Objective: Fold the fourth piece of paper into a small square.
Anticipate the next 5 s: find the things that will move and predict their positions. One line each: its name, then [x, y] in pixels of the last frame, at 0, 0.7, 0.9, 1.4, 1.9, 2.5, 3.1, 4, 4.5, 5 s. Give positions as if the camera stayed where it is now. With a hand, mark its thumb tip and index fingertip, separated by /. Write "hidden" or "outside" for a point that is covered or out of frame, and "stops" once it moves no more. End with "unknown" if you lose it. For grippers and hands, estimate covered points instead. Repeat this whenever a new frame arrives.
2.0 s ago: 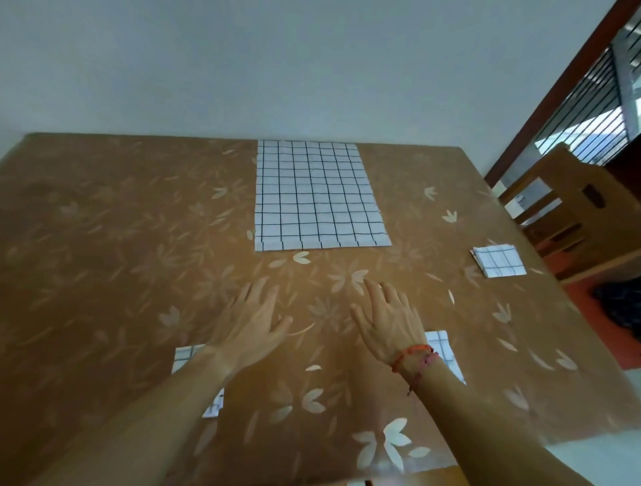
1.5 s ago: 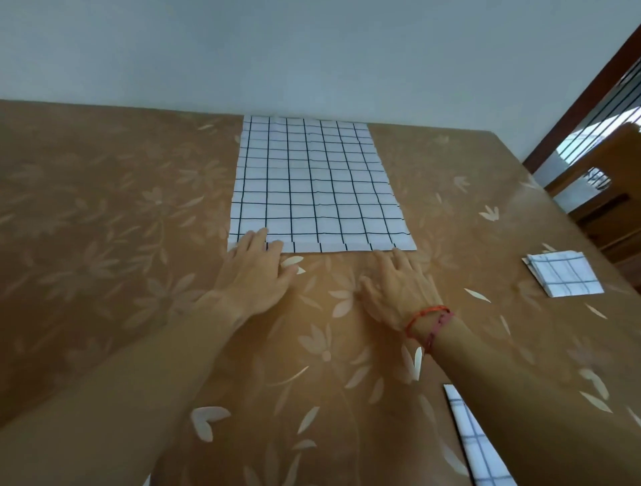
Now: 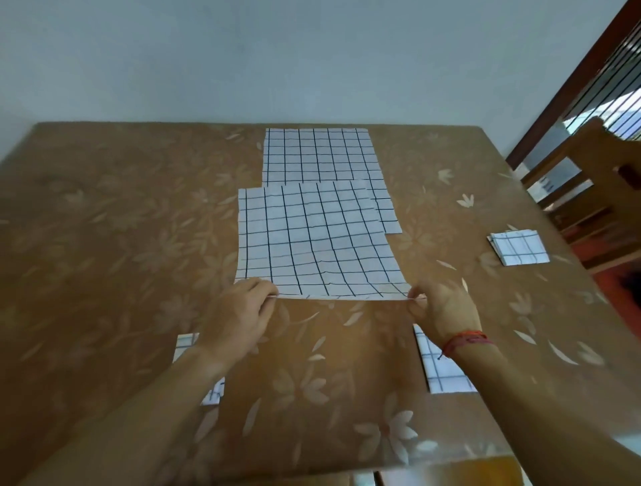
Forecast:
white grid-patterned paper: [316, 238] [324, 339] [329, 335] [329, 307] [323, 309] [321, 306] [320, 273] stops
left hand: [269, 298]/[274, 297] [233, 368]/[242, 371] [236, 317]/[242, 313] [309, 394]/[312, 363] [315, 402]/[307, 373] [301, 395]/[291, 373] [302, 335]/[296, 309] [286, 349]/[272, 322] [325, 334]/[322, 307] [322, 332]/[322, 305]
right hand: [409, 306]/[412, 303] [439, 358]/[446, 359] [420, 309]/[429, 312] [397, 255]/[394, 251] [342, 358]/[346, 322] [311, 391]/[324, 363] [306, 334]/[315, 300] [347, 325]/[367, 308] [399, 264]/[401, 273] [384, 255]/[395, 262]

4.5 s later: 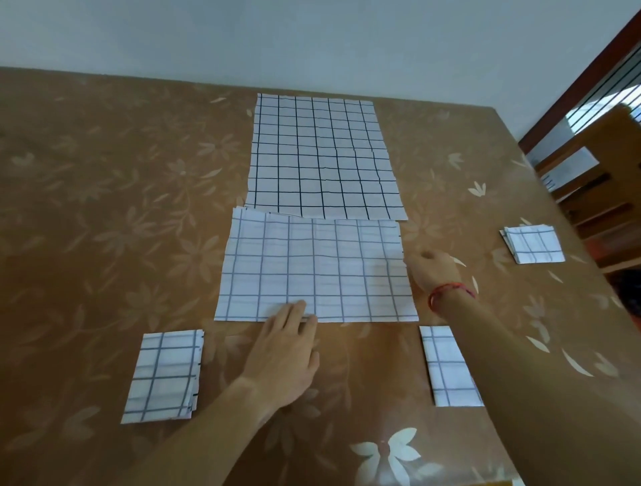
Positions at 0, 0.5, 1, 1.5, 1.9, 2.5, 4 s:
white grid-patterned paper: [317, 268] [318, 269] [343, 283] [342, 315] [334, 330] [328, 315] [323, 288]
left hand: [320, 338]/[318, 305] [317, 337]/[317, 303] [320, 349]/[316, 305] [298, 377]/[304, 343] [266, 367]/[284, 359] [262, 349]/[271, 338] [305, 367]/[300, 329]
right hand: [408, 259]/[408, 269] [391, 247]/[401, 256] [415, 279]/[419, 297] [380, 352]/[378, 346] [375, 428]/[390, 415] [419, 358]/[432, 355] [318, 347]/[332, 307]

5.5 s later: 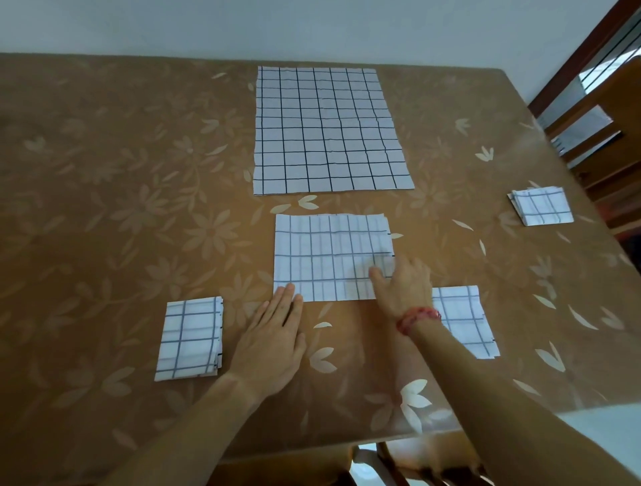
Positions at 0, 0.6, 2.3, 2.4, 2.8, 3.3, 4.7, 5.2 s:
white grid-patterned paper: [333, 257] [336, 256] [331, 292] [329, 293] [322, 270] [319, 260] [314, 262] [320, 261]
left hand: [301, 328]/[299, 285] [300, 326]/[300, 287] [277, 324]/[294, 287] [272, 332]/[288, 298] [277, 290]/[280, 302] [277, 278]/[269, 248] [280, 268]/[277, 236] [281, 270]/[278, 236]
right hand: [373, 265]/[387, 266] [378, 233]/[385, 246] unknown

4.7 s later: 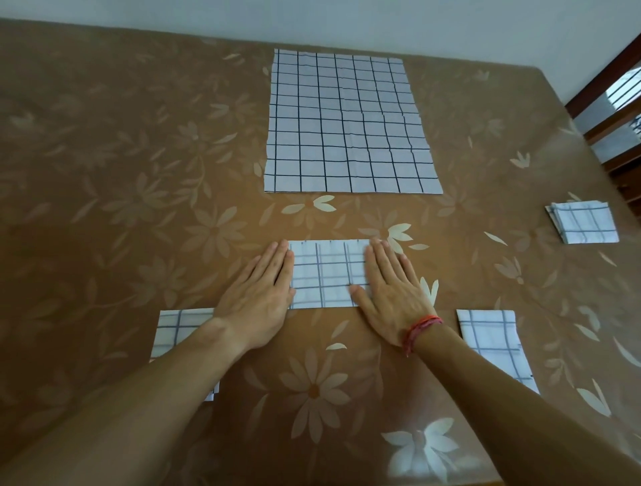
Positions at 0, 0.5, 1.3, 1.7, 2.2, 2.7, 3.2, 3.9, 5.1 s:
white grid-patterned paper: [330, 274] [336, 272] [342, 274] [354, 277] [346, 311] [339, 321] [339, 299] [342, 297] [332, 299]
left hand: [291, 279]/[290, 241] [293, 280]/[291, 242] [298, 276]/[290, 231] [321, 334]/[329, 286] [304, 348]/[314, 316] [303, 355]/[309, 327] [306, 307]/[302, 287] [300, 305]/[314, 271] [305, 300]/[316, 265]
right hand: [353, 283]/[370, 242] [351, 271]/[357, 227] [370, 251]/[371, 256] [377, 295]/[381, 296] [356, 383]/[372, 314] [371, 361]/[367, 342] [368, 312]/[372, 288] [325, 292]/[323, 259] [343, 304]/[355, 264]

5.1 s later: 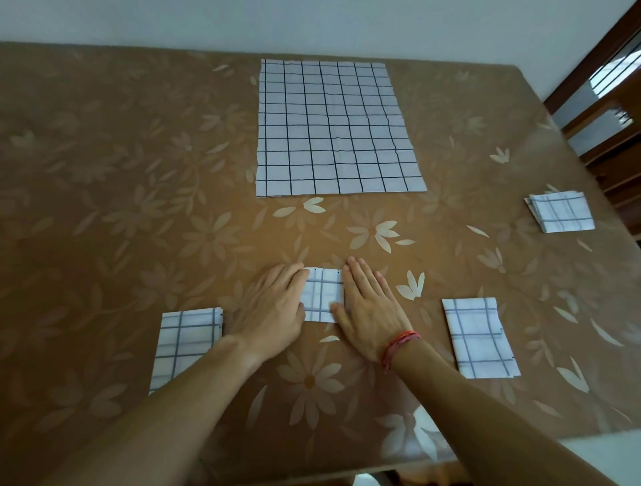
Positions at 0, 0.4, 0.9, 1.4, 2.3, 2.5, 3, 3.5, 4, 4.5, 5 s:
white grid-patterned paper: [324, 295] [320, 298] [310, 339] [150, 413] outside outside outside outside outside outside outside
left hand: [298, 297]/[307, 263] [297, 293]/[315, 250] [291, 322]/[283, 293] [60, 446]/[76, 434] outside outside outside outside outside outside outside
right hand: [334, 299]/[345, 261] [334, 297]/[333, 248] [324, 324]/[325, 324] [156, 444]/[163, 419] outside outside outside outside outside outside outside

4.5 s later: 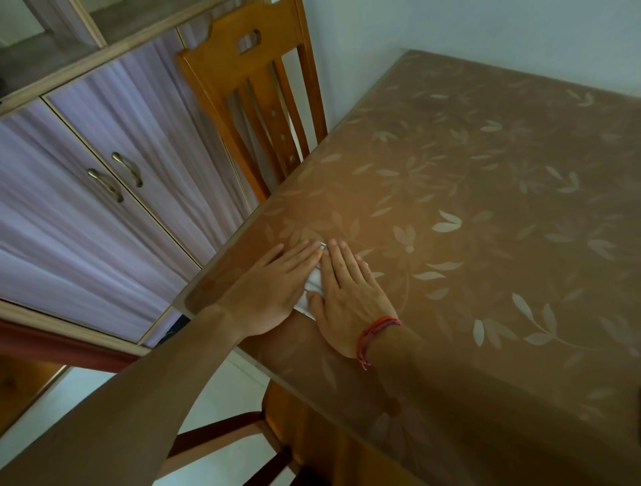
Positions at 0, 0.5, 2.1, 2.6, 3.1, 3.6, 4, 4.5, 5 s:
white grid-patterned paper: [311, 286] [319, 281] [322, 283] [321, 283] [322, 274] [322, 274] [322, 274] [322, 274] hidden
left hand: [311, 283]/[320, 248] [283, 336]/[291, 299] [283, 313]/[298, 309] [277, 314]/[294, 311] [334, 332]/[346, 321] outside unknown
right hand: [314, 287]/[327, 246] [326, 299]/[342, 254] [332, 225]/[335, 250] [335, 227]/[336, 253] [420, 271]/[416, 249] outside unknown

